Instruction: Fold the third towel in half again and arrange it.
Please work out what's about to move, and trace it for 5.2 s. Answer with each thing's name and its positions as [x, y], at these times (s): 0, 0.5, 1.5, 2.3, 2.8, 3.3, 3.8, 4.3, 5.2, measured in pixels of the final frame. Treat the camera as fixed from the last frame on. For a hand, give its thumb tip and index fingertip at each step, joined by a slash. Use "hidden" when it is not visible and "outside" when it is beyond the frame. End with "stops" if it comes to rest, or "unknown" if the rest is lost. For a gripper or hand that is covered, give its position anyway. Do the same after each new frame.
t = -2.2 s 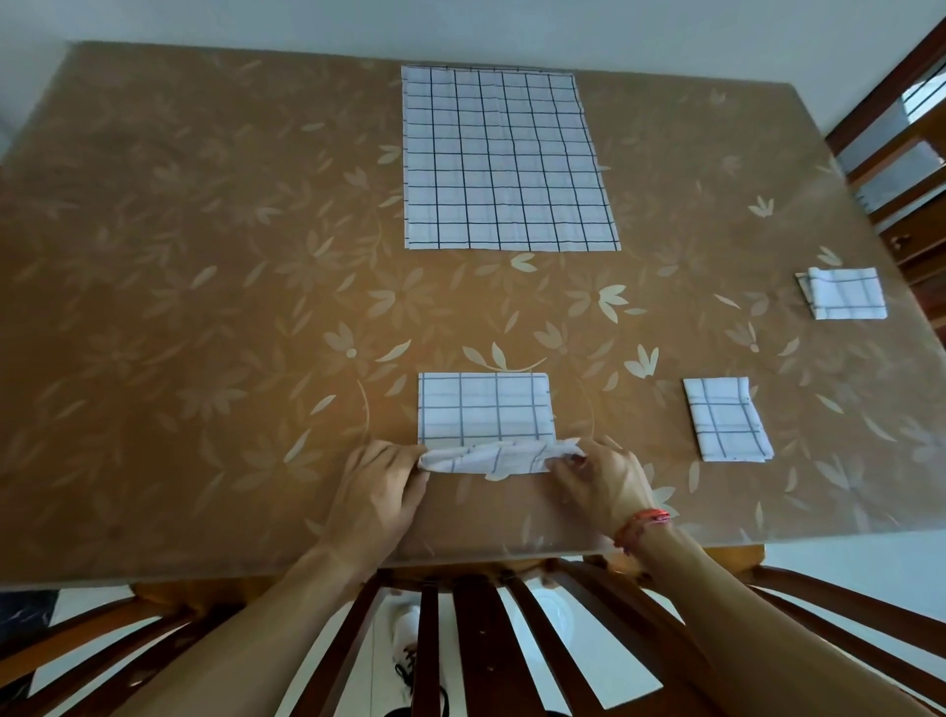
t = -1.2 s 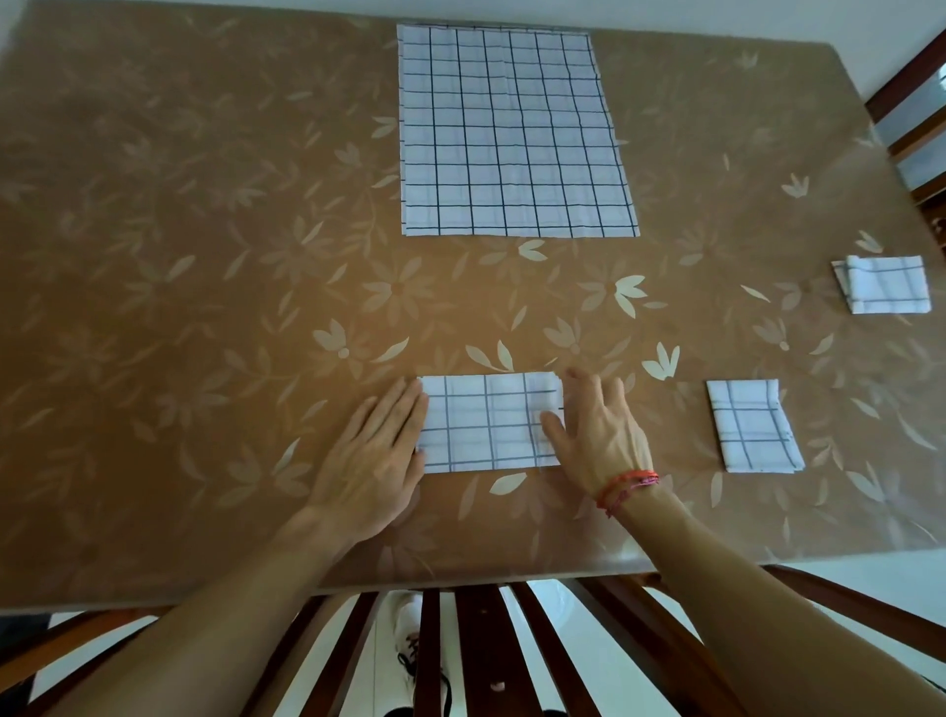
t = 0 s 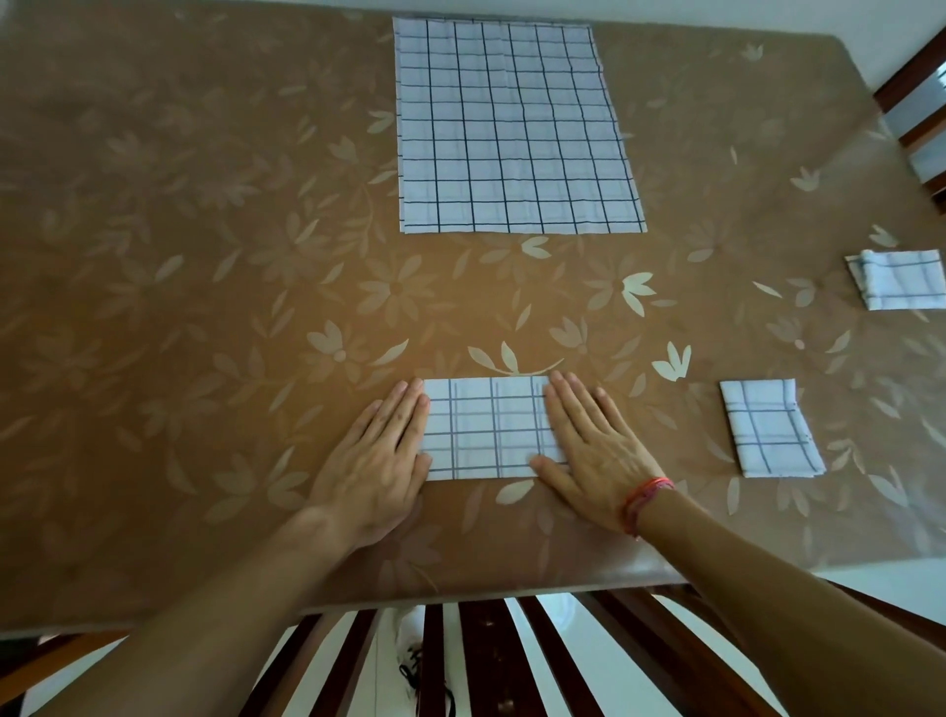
white checked towel: [489, 427] [489, 427] [501, 411] [490, 460] [488, 477] [486, 470] [482, 446] [482, 430] [487, 412]
left hand: [424, 447]/[417, 395] [424, 448]/[419, 391] [436, 452]/[436, 387] [443, 509]/[453, 467] [441, 505]/[448, 473] [438, 504]/[441, 474] [437, 463]/[433, 442] [429, 444]/[425, 409] [430, 448]/[427, 401]
right hand: [533, 450]/[552, 384] [524, 442]/[521, 346] [553, 395]/[545, 397] [520, 485]/[518, 481] [560, 524]/[554, 483] [549, 532]/[530, 498] [522, 450]/[532, 458] [521, 433]/[524, 393] [443, 435]/[434, 395]

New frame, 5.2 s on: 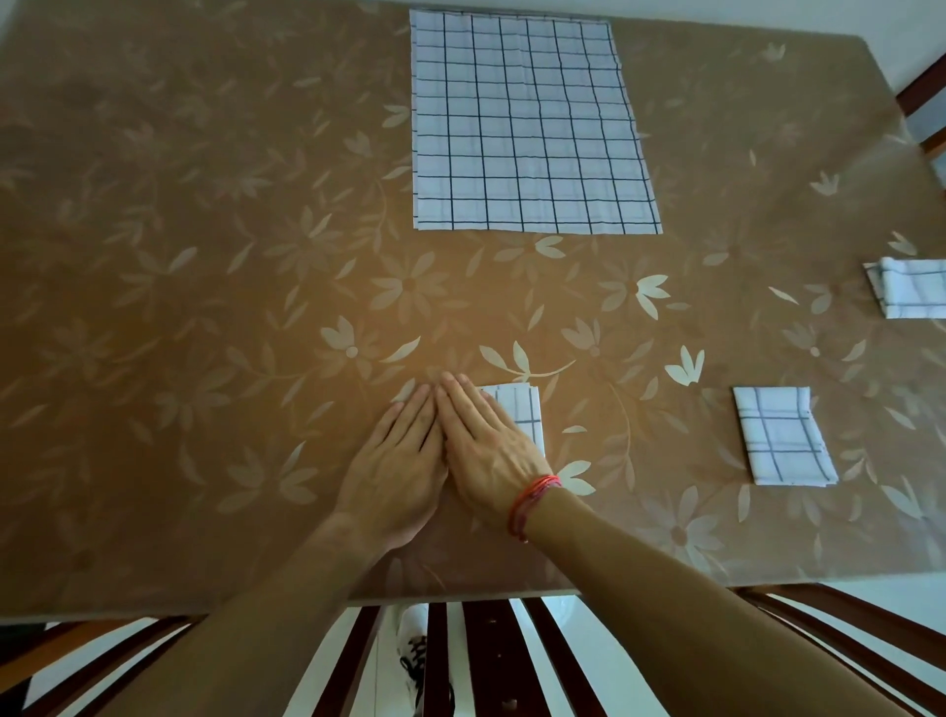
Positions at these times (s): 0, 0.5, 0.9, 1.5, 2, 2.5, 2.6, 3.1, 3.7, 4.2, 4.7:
white checked towel: [511, 414] [511, 414] [511, 414] [511, 414] [497, 457] [454, 464] [449, 458] [408, 465] [373, 442] [385, 432] [384, 429]
left hand: [441, 446]/[439, 399] [441, 445]/[441, 397] [442, 446]/[440, 397] [447, 426]/[466, 346] [462, 419]/[469, 392] [420, 421]/[416, 411] [408, 425]/[408, 415] [369, 431]/[364, 419] [332, 433]/[330, 421] [341, 417]/[341, 406] [332, 419]/[344, 393]
right hand: [455, 434]/[446, 393] [461, 438]/[466, 390] [529, 439]/[533, 387] [525, 436]/[525, 371] [516, 414]/[497, 345] [509, 420]/[506, 433] [496, 426]/[497, 423] [461, 442]/[463, 438] [412, 432]/[416, 431] [416, 423]/[416, 427] [403, 408]/[408, 385]

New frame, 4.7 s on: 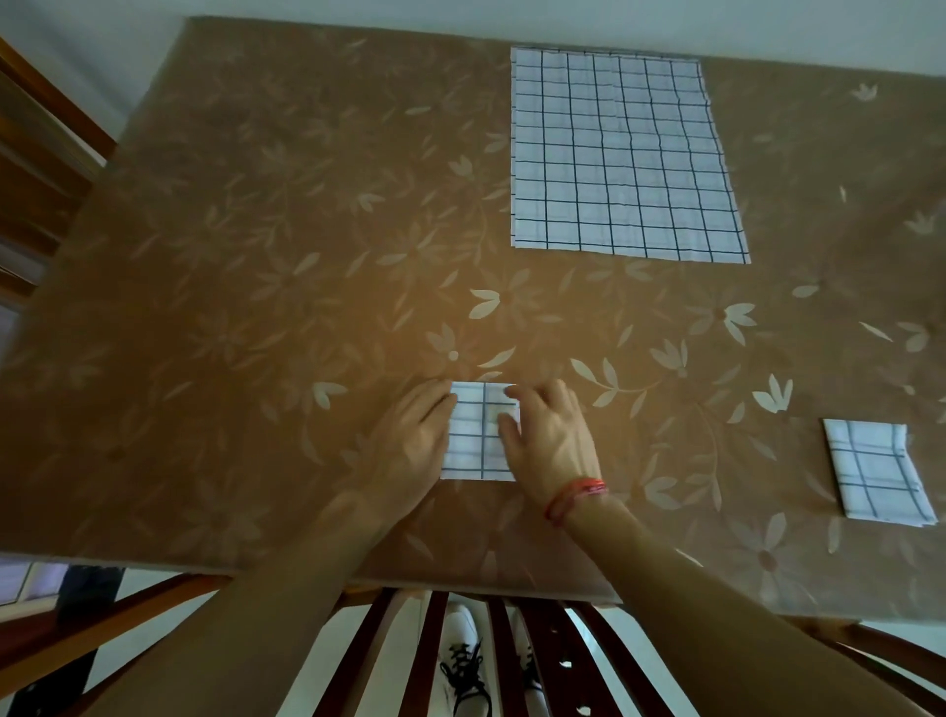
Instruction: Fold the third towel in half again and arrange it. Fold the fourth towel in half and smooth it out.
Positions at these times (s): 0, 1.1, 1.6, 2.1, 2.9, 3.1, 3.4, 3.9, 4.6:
left hand: [440, 416]/[447, 394] [437, 475]/[441, 426] [426, 403]/[439, 396] [433, 406]/[438, 405] [436, 410]/[443, 406] [434, 407]/[439, 406] [434, 397]/[451, 402] [556, 361]/[534, 327] [610, 300]/[583, 254]
right hand: [509, 410]/[511, 390] [476, 461]/[500, 397] [512, 389]/[492, 397] [527, 400]/[507, 437] [526, 394]/[510, 432] [532, 397]/[513, 435] [551, 391]/[537, 426] [667, 390]/[666, 363] [780, 299]/[787, 250]

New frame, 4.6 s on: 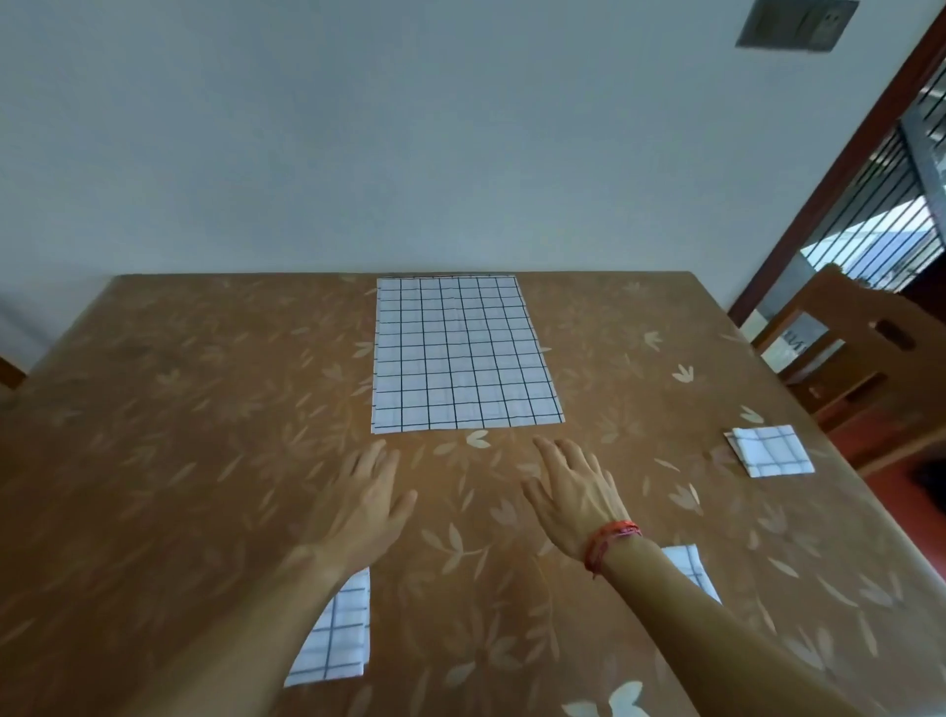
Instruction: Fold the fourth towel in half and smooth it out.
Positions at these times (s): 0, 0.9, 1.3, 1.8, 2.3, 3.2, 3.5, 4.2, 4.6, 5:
white checked towel: [458, 350] [460, 354] [463, 365] [468, 383] [472, 431] [497, 483] [488, 467] [482, 456] stops
left hand: [412, 487]/[394, 449] [424, 447]/[413, 416] [407, 463]/[409, 453] [410, 444]/[412, 449] [397, 503]/[402, 496] [410, 488]/[415, 466] [475, 568]/[477, 536] [479, 566]/[469, 524] [481, 566]/[475, 526] [481, 553]/[471, 523]
right hand: [527, 471]/[533, 432] [503, 435]/[514, 403] [513, 445]/[518, 418] [551, 495]/[555, 456] [595, 502]/[591, 503] [594, 460]/[612, 479] [572, 419]/[577, 430] [528, 464]/[540, 432] [507, 546]/[520, 512] [499, 556]/[509, 519]

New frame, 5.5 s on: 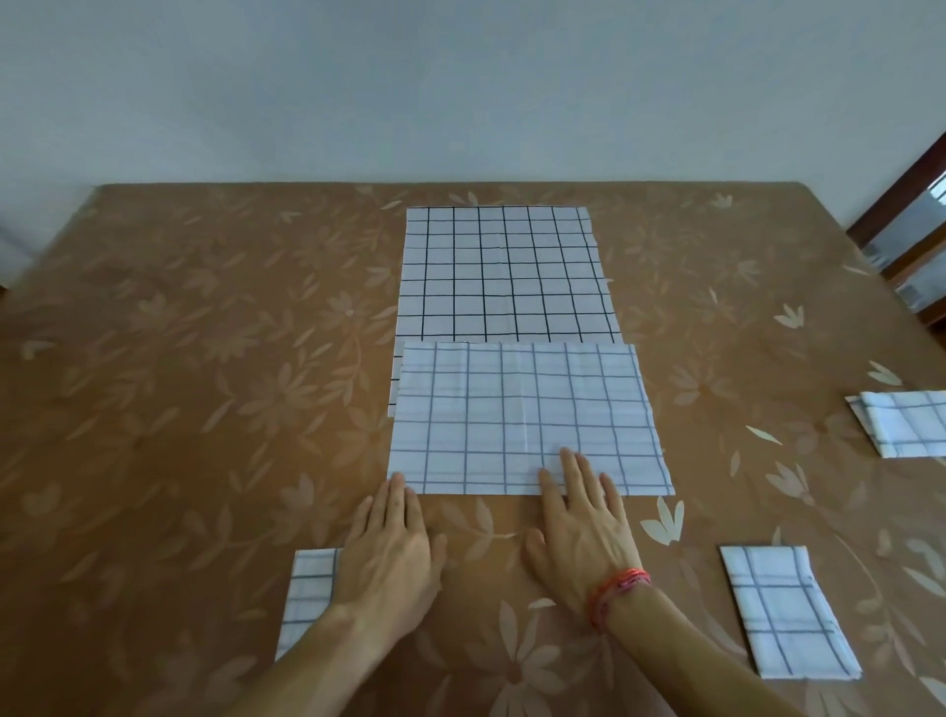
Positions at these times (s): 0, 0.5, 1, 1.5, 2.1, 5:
white checked towel: [525, 417] [525, 417] [525, 417] [525, 417] [519, 421] [531, 471]
left hand: [443, 527]/[409, 480] [440, 519]/[413, 473] [464, 539]/[413, 471] [467, 532]/[415, 469] [467, 533]/[415, 467] [447, 508]/[427, 549]
right hand: [535, 529]/[547, 481] [495, 553]/[520, 504] [624, 530]/[645, 478] [645, 462]/[654, 455] [634, 428]/[646, 450] [628, 517]/[624, 536]

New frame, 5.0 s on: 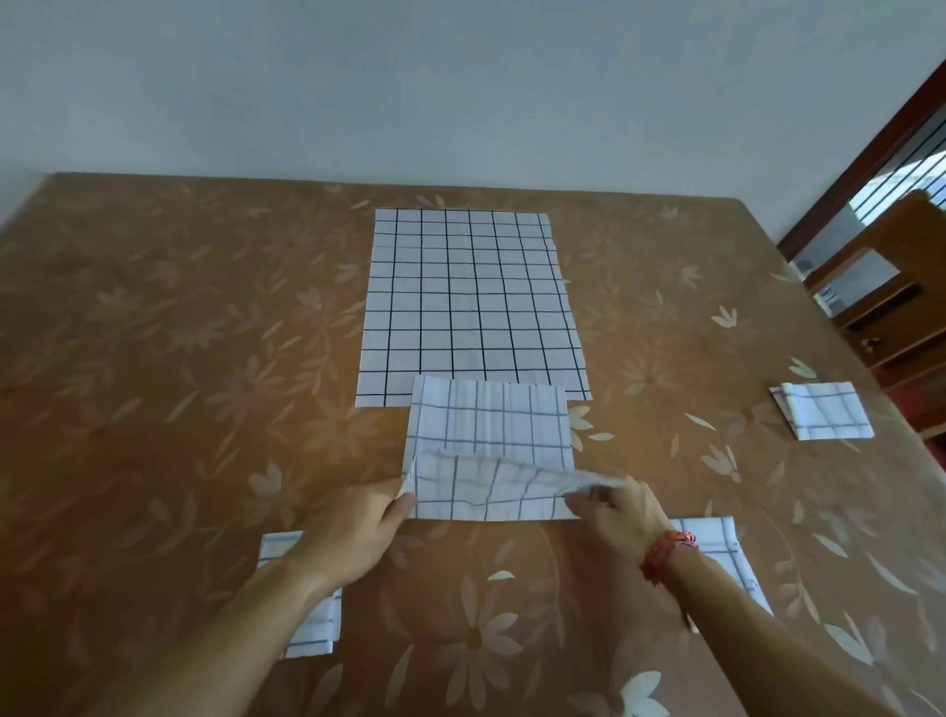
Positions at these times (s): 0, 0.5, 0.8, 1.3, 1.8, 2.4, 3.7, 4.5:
left hand: [412, 489]/[393, 528] [421, 490]/[424, 438] [416, 477]/[414, 431] [466, 538]/[470, 499] [458, 542]/[447, 503] [421, 539]/[421, 486] [429, 541]/[417, 497] [428, 545]/[416, 508]
right hand: [578, 494]/[574, 510] [561, 453]/[567, 458] [562, 448]/[569, 454] [521, 500]/[524, 465] [481, 534]/[491, 505] [432, 545]/[440, 495] [574, 452]/[583, 453] [555, 434]/[566, 451]

